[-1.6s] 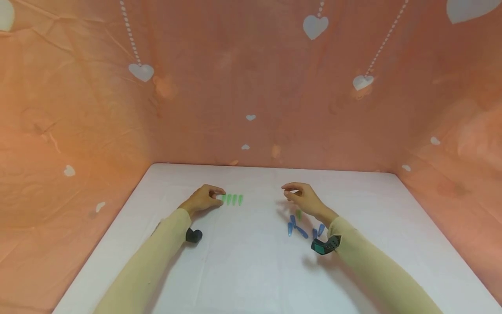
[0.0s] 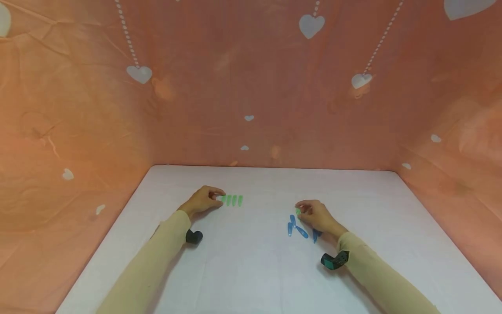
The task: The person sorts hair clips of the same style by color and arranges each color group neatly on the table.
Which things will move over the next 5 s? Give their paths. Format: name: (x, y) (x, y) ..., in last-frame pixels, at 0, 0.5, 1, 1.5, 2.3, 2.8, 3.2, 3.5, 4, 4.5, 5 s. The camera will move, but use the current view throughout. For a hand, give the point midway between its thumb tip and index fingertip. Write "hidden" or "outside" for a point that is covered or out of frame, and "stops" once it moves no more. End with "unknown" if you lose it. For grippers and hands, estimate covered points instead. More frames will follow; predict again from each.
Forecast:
green hair clip: (298, 212) (298, 209) (293, 198) (280, 193) (255, 195) (247, 197) stops
right hand: (295, 212) (296, 208) (290, 198) (276, 194) (253, 196) (242, 198) stops

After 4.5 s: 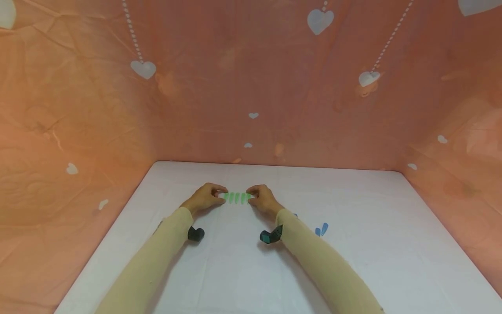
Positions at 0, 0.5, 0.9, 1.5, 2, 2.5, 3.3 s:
right hand: (244, 197) (244, 198) (244, 198) (244, 199) (243, 198) (243, 198) (259, 184)

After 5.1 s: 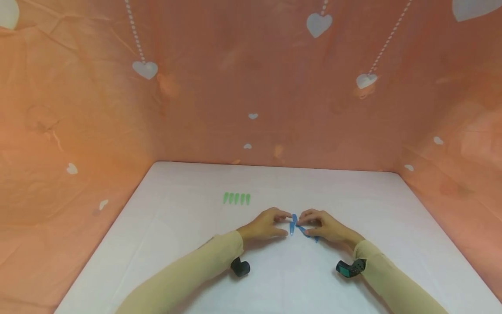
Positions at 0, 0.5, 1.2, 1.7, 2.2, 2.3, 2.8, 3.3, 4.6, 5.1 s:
blue hair clip: (292, 229) (292, 229) (289, 227) (283, 222) (270, 218) (267, 218) (248, 217) (230, 213) (223, 210) (223, 211)
left hand: (288, 226) (292, 231) (288, 229) (280, 224) (266, 220) (263, 220) (244, 219) (227, 214) (221, 211) (220, 212)

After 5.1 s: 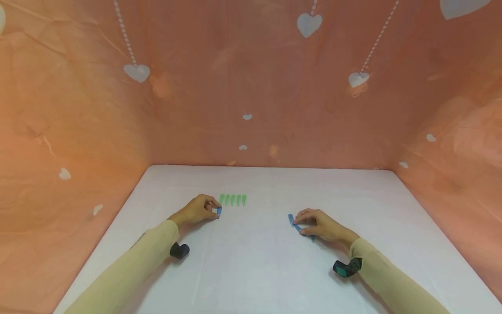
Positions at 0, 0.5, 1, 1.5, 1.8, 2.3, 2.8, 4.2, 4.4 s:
blue hair clip: (291, 219) (291, 219) (291, 220) (287, 218) (286, 219) (281, 217) (264, 214) (224, 214) (223, 215)
right hand: (293, 229) (290, 219) (289, 220) (286, 220) (285, 221) (278, 217) (260, 215) (220, 213) (220, 215)

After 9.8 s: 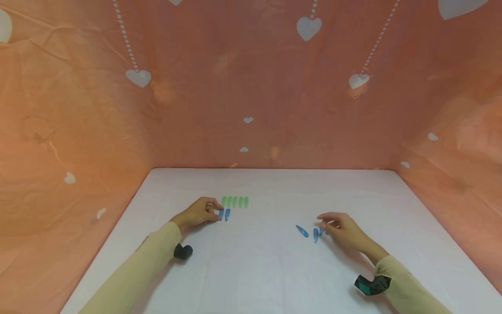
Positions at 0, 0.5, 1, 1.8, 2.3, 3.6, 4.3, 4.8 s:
blue hair clip: (322, 231) (320, 227) (318, 226) (305, 214) (288, 214) (251, 214) (234, 213) (233, 214)
right hand: (316, 223) (316, 228) (313, 228) (299, 214) (282, 213) (247, 213) (230, 213) (230, 215)

